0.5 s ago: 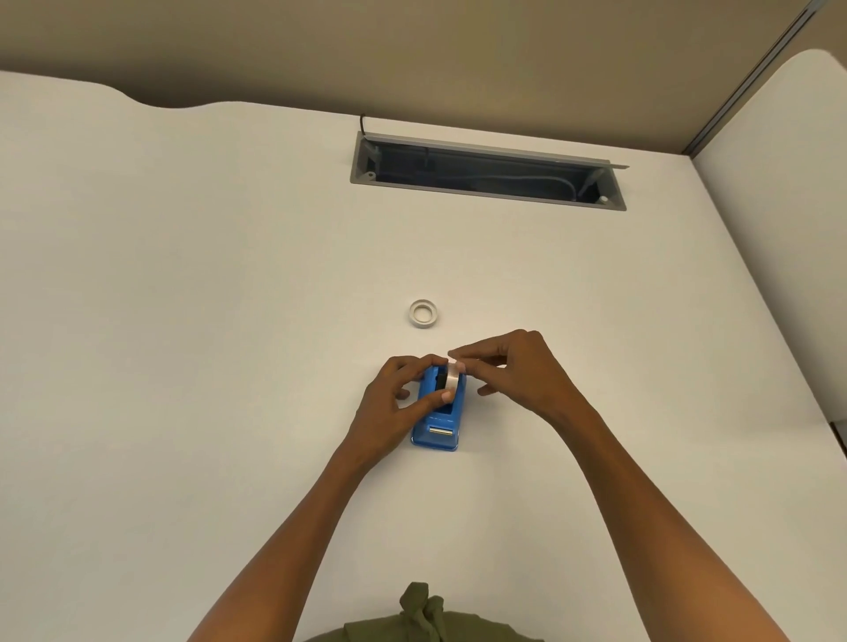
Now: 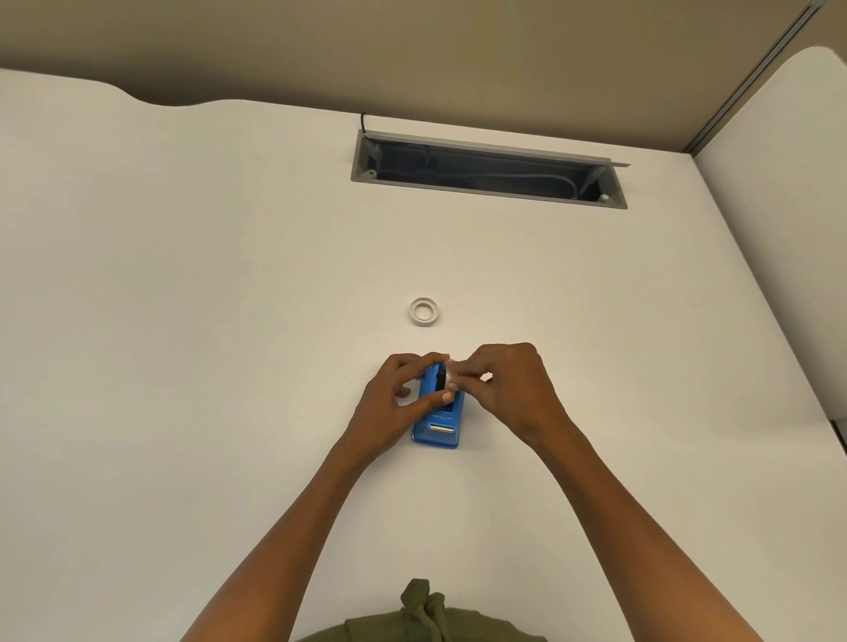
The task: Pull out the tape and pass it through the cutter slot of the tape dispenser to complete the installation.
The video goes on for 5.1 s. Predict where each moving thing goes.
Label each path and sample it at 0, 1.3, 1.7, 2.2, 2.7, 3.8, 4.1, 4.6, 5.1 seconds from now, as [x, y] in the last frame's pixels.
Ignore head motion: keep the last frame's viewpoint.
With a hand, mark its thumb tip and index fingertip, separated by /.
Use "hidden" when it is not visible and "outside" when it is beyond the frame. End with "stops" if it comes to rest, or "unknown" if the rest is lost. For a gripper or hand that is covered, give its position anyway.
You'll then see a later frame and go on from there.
left hand: [450, 389]/[445, 350] [445, 392]/[441, 354] [446, 391]/[441, 355] [447, 391]/[440, 355] [446, 392]/[441, 355] [451, 392]/[444, 353] [452, 394]/[445, 352] [447, 450]/[436, 354] [449, 445]/[437, 353]
right hand: [454, 375]/[448, 364] [456, 366]/[447, 367] [460, 370]/[452, 368] [457, 370]/[452, 370] [458, 369]/[452, 371] [454, 366]/[453, 368] [455, 362]/[454, 361] [467, 378]/[468, 390] [473, 392]/[467, 398]

